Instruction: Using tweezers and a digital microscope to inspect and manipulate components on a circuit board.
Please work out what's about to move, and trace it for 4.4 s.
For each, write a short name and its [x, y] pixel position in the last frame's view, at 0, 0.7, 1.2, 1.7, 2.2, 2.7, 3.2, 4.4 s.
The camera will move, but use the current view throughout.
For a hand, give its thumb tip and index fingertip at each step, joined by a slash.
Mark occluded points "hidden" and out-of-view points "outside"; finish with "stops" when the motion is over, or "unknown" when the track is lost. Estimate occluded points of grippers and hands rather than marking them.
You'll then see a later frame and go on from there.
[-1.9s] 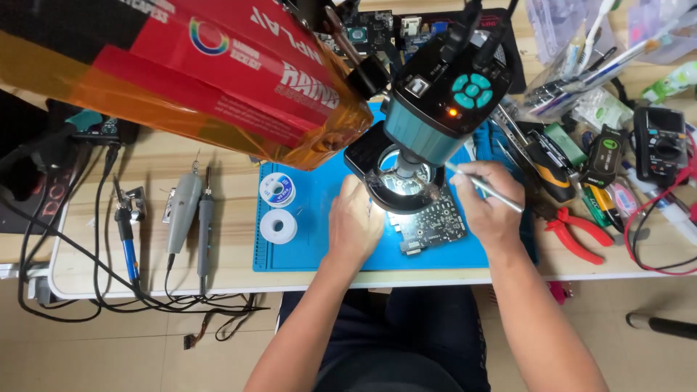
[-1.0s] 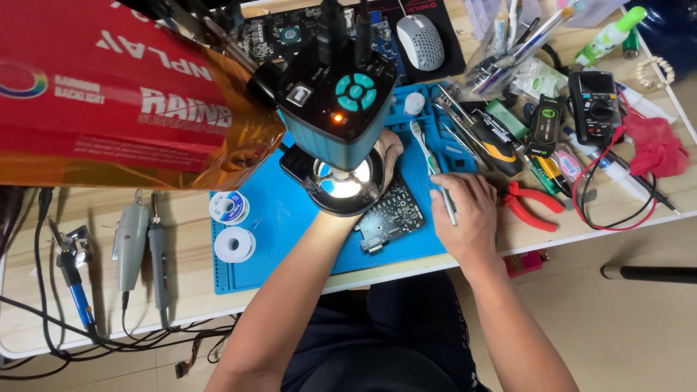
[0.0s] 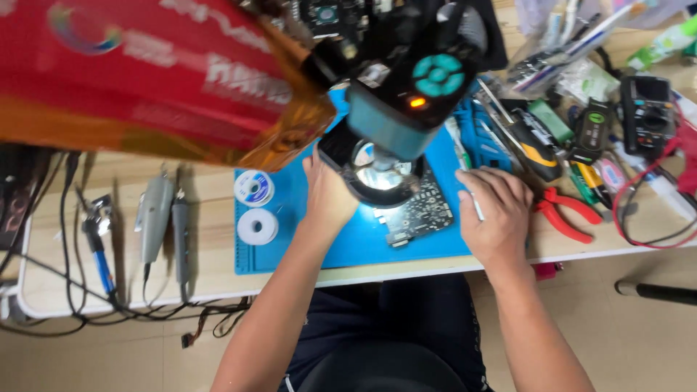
silver craft knife: [474, 197] [452, 198] [430, 198] [448, 193] [456, 177] [454, 172] [440, 191] [440, 191]
left hand: [372, 165]/[360, 150] [333, 139]/[341, 130] [341, 140]/[346, 139] [348, 124]/[348, 125] [345, 126]/[345, 123] [359, 142]/[359, 135] [349, 176]/[345, 163] [336, 181]/[349, 161]
right hand: [462, 191]/[456, 172] [446, 193]/[439, 181] [425, 205]/[418, 191] [444, 206]/[440, 191] [454, 195]/[446, 176] [439, 202]/[447, 177] [487, 185]/[486, 176] [543, 134]/[541, 124]

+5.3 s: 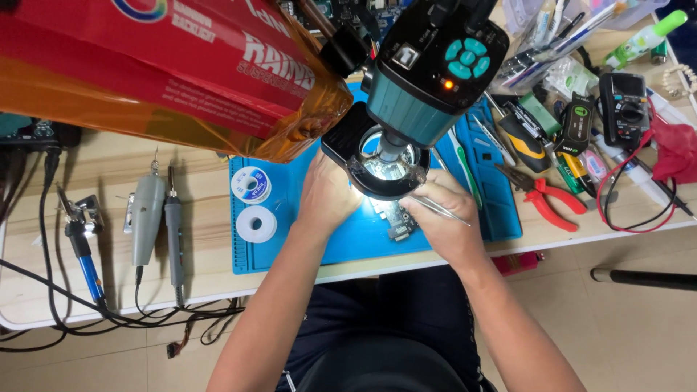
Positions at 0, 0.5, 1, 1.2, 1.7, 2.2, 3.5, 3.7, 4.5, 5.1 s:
dark metal tweezers: [438, 208] [428, 202] [429, 192] [428, 191] [429, 194] [427, 195] [524, 206] [525, 185] [610, 162] [551, 180]
left hand: [345, 182]/[361, 157] [345, 181]/[364, 152] [345, 179]/[362, 155] [344, 181]/[362, 156] [345, 181]/[362, 157] [343, 182]/[361, 157] [355, 192]/[369, 175] [358, 190]/[371, 174] stops
right hand: [400, 200]/[404, 199] [397, 195]/[406, 206] [396, 188]/[405, 203] [396, 189]/[405, 204] [393, 191]/[405, 206] [391, 191]/[402, 205] [510, 187]/[508, 175] [516, 160]/[520, 150] [597, 136]/[599, 125] [537, 155]/[547, 145]

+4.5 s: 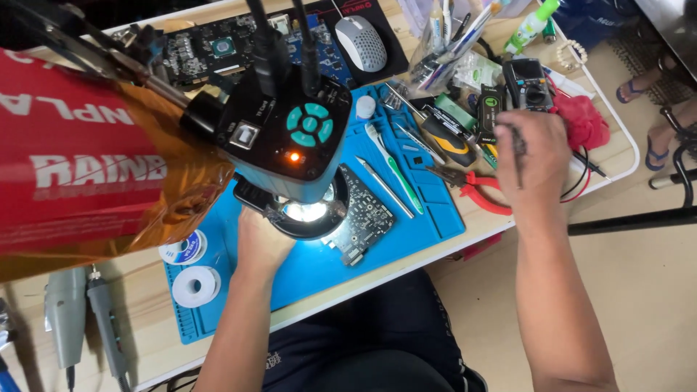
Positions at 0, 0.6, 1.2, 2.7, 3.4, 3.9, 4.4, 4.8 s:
dark metal tweezers: [517, 152] [473, 176] [465, 167] [571, 164] [532, 253] [453, 223] [438, 223] [438, 221]
yellow and black screwdriver: [448, 138] [448, 138] [443, 128] [459, 129] stops
left hand: [296, 223]/[303, 209] [296, 218]/[301, 207] [296, 212]/[300, 203] [294, 197]/[297, 198] [294, 211]/[294, 217] [280, 290]/[284, 281] [281, 293]/[282, 286] [278, 292]/[276, 287]
right hand: [500, 130]/[500, 119] [456, 154]/[462, 143] [457, 151]/[465, 143] [566, 136]/[560, 128] [519, 223]/[523, 206] [436, 212]/[436, 198] [423, 209]/[419, 200] [422, 207]/[420, 197]

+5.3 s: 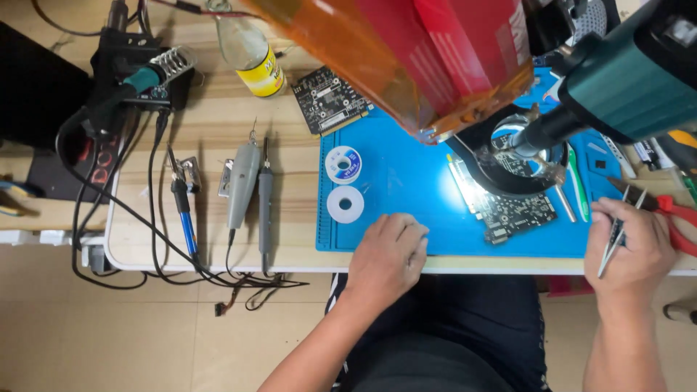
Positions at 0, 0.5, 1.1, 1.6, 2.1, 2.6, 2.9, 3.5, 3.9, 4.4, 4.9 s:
dark metal tweezers: [617, 231] [649, 218] [639, 185] [511, 248] [422, 187] [419, 178] [420, 180] [425, 182] [452, 225] [474, 260] [441, 197]
silver tweezers: [617, 156] [617, 156] [617, 156] [539, 291] [545, 254] [529, 216] [529, 205] [537, 214] [527, 246] [530, 263] [527, 246]
left hand: [423, 239]/[425, 232] [427, 235]/[429, 228] [429, 232]/[432, 224] [511, 247]/[517, 234] [437, 182]/[440, 172] [446, 179]/[440, 172] [447, 179]/[442, 169] [450, 181]/[446, 174] [475, 230]/[472, 219] [475, 277]/[480, 246] [446, 202]/[452, 185]
right hand: [600, 212]/[603, 202] [638, 193]/[637, 184] [649, 156]/[640, 156] [533, 265]/[528, 273] [513, 227]/[520, 202] [504, 197]/[516, 197] [504, 184]/[514, 206] [509, 182]/[509, 196] [491, 228]/[499, 212] [500, 250]/[495, 254] [489, 253]/[502, 218]

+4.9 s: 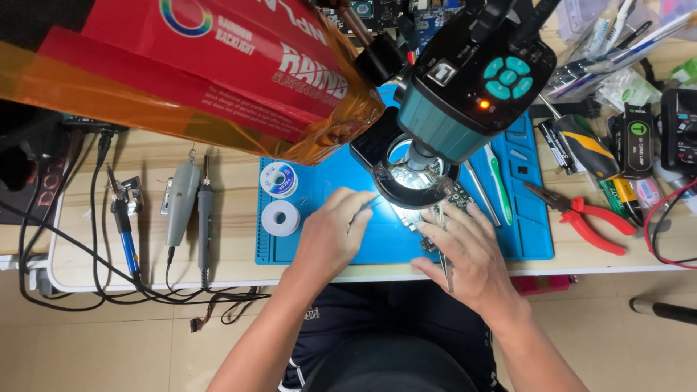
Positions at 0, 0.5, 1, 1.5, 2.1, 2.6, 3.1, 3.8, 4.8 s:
silver tweezers: [445, 250] [445, 249] [445, 241] [446, 241] [446, 240] [433, 228] [433, 227] [432, 224] [455, 200]
black circuit board: [435, 211] [428, 206] [428, 195] [421, 190] [417, 190] [416, 184] [414, 181] stops
left hand: [369, 210]/[376, 194] [371, 191]/[375, 179] [370, 187]/[371, 174] [368, 189]/[372, 176] [370, 193]/[371, 185] [371, 195]/[372, 180] [374, 195]/[375, 188] [366, 193]/[367, 198] [373, 193]/[368, 202]
right hand: [410, 258]/[417, 225] [419, 249]/[418, 224] [428, 230]/[418, 212] [435, 224]/[421, 212] [427, 223]/[424, 207] [418, 206]/[413, 198] [420, 205]/[416, 197] [423, 205]/[423, 207] [420, 174]/[419, 179]

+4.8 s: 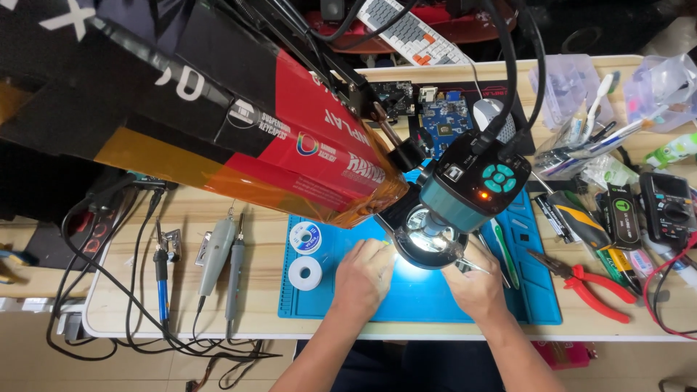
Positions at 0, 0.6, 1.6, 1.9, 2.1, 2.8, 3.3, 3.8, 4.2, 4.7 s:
right hand: [437, 240]/[436, 245] [453, 255]/[450, 268] [448, 256]/[448, 266] [447, 255]/[447, 265] [446, 256]/[447, 266] [447, 257]/[449, 273] [450, 263]/[452, 278] [444, 255]/[449, 273] stops

